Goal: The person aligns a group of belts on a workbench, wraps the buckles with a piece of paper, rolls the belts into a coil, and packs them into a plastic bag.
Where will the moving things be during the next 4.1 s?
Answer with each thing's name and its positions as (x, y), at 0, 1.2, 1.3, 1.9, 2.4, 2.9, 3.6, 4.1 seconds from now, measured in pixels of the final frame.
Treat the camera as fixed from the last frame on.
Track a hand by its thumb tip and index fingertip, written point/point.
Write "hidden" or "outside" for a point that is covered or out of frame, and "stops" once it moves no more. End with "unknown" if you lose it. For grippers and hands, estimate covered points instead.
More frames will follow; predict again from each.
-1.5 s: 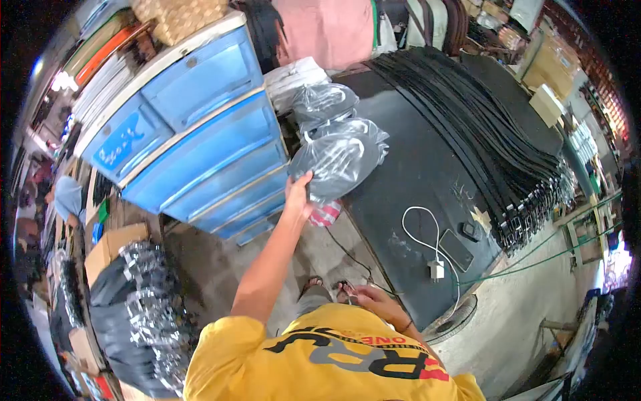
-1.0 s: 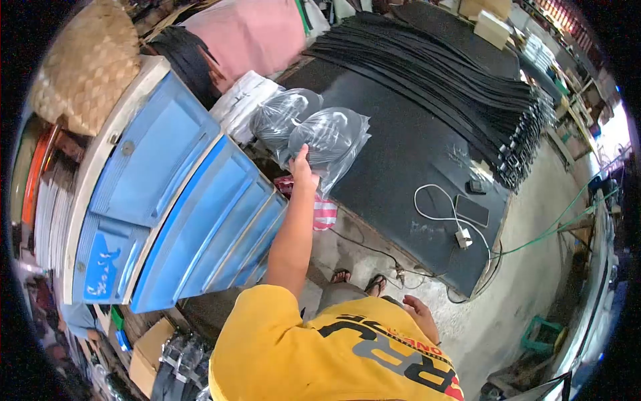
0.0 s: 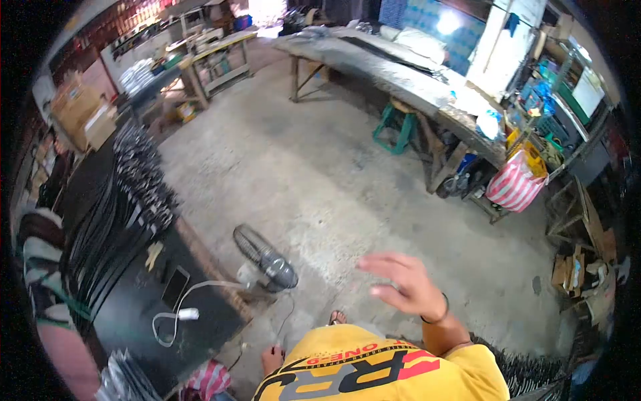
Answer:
left hand: (279, 346)/(280, 352) (372, 131)/(368, 134) (376, 120)/(372, 124) (402, 71)/(400, 72) (405, 79)/(402, 78) stops
right hand: (371, 289)/(363, 269) (450, 72)/(450, 65) (448, 74)/(448, 69) (441, 68)/(441, 67) (431, 68)/(431, 67) (429, 67)/(429, 66) (432, 71)/(430, 70) (428, 74)/(430, 74)

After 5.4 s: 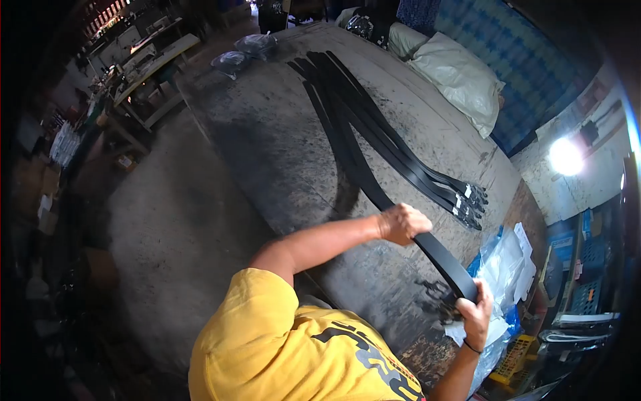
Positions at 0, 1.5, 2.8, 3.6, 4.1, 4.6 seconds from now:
bundle of black belts: (381, 200) (375, 181) (386, 205) stops
clear plastic bag: (501, 266) (501, 266) (501, 266) (498, 265) (506, 282) (485, 303)
left hand: (422, 236)/(424, 228) (268, 143)/(260, 135) (386, 301)/(390, 295) (434, 320)/(439, 319) (511, 313)/(519, 289) (526, 311)/(519, 316)
right hand: (460, 299)/(466, 287) (429, 274)/(436, 274) (454, 397)/(453, 397) (507, 306)/(498, 306) (520, 297)/(521, 299) (526, 322)/(540, 307)

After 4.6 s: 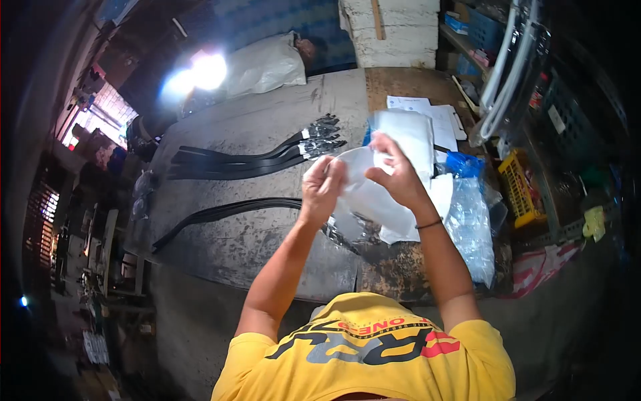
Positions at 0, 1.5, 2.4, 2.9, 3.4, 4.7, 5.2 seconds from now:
bundle of black belts: (250, 205) (250, 205) (250, 205) (250, 205) (250, 205) (266, 212) (262, 213)
clear plastic bag: (363, 190) (302, 174) (303, 188) (353, 151) (364, 137) (359, 147) (359, 147)
left hand: (338, 162)/(344, 172) (276, 167)/(276, 168) (304, 177)/(300, 174) (309, 145)/(313, 143) (336, 164)/(330, 148) (325, 263)/(323, 255) (328, 265)/(327, 253)
right hand: (367, 165)/(375, 136) (328, 176)/(346, 161) (331, 181)/(327, 162) (401, 141)/(393, 130) (406, 153)/(403, 144) (344, 254)/(342, 248) (344, 226)/(344, 221)

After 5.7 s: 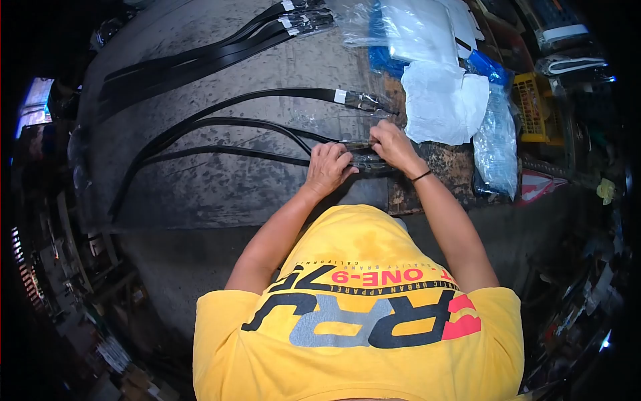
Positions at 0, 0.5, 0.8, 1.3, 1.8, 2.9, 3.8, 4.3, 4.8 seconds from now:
bundle of black belts: (245, 122) (248, 123) (243, 124) (247, 125) (249, 127) (260, 139) (260, 137) (260, 136) (249, 135)
left hand: (354, 172)/(349, 158) (353, 169)/(349, 157) (356, 169)/(351, 148) (353, 167)/(351, 149) (356, 169)/(349, 146) stops
right hand: (376, 143)/(376, 138) (378, 150)/(376, 144) (368, 99)/(369, 90) (378, 141)/(375, 137) (379, 149)/(375, 140) (402, 148)/(401, 149) (406, 157)/(403, 161) (407, 161)/(408, 166) (386, 139)/(396, 110)

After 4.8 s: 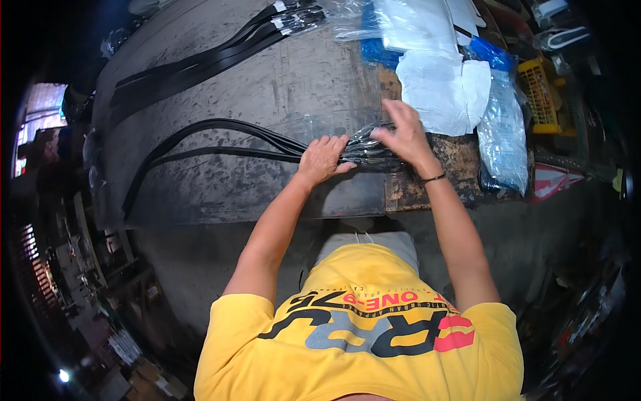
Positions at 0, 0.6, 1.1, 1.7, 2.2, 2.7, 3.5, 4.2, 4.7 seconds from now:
bundle of black belts: (248, 133) (245, 132) (240, 131) (259, 135) (262, 135) (251, 133) (251, 134) (209, 159) (238, 160)
left hand: (353, 166)/(344, 137) (352, 164)/(338, 126) (352, 165)/(339, 127) (352, 163)/(342, 138) (351, 163)/(342, 138) (352, 164)/(342, 138) (349, 164)/(344, 139) (225, 165)/(211, 158) (299, 177)/(288, 132)
right hand: (377, 131)/(387, 101) (376, 125)/(373, 119) (369, 131)/(365, 126) (409, 118)/(404, 113) (392, 138)/(390, 132) (371, 143)/(366, 137) (372, 169)/(359, 125) (360, 165)/(351, 136) (362, 167)/(352, 137)

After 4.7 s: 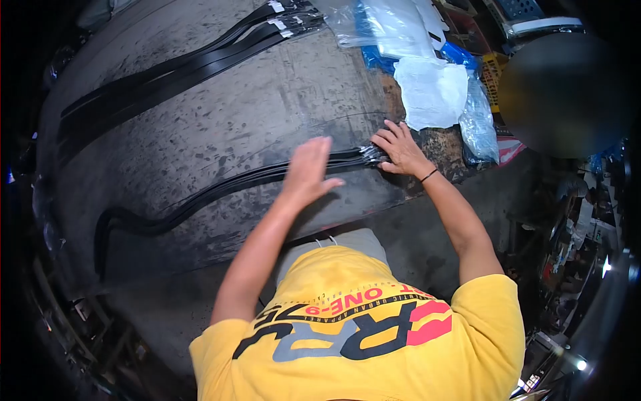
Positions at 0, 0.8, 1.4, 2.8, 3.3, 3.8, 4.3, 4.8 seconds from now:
bundle of black belts: (245, 179) (280, 174) (283, 172) (230, 195) (244, 205) (293, 204) (314, 185) (318, 182)
left hand: (340, 184)/(329, 138) (371, 166)/(363, 141) (371, 166)/(367, 144) (310, 180)/(298, 159) (319, 187)/(302, 170) (305, 211)/(297, 199) (438, 144)/(441, 131) (379, 162)/(380, 148)
right hand: (384, 165)/(374, 138) (400, 139)/(400, 139) (400, 141)/(399, 132) (318, 160)/(319, 153) (317, 169)/(320, 154) (314, 172)/(319, 156) (311, 173)/(312, 157) (317, 171)/(318, 155)

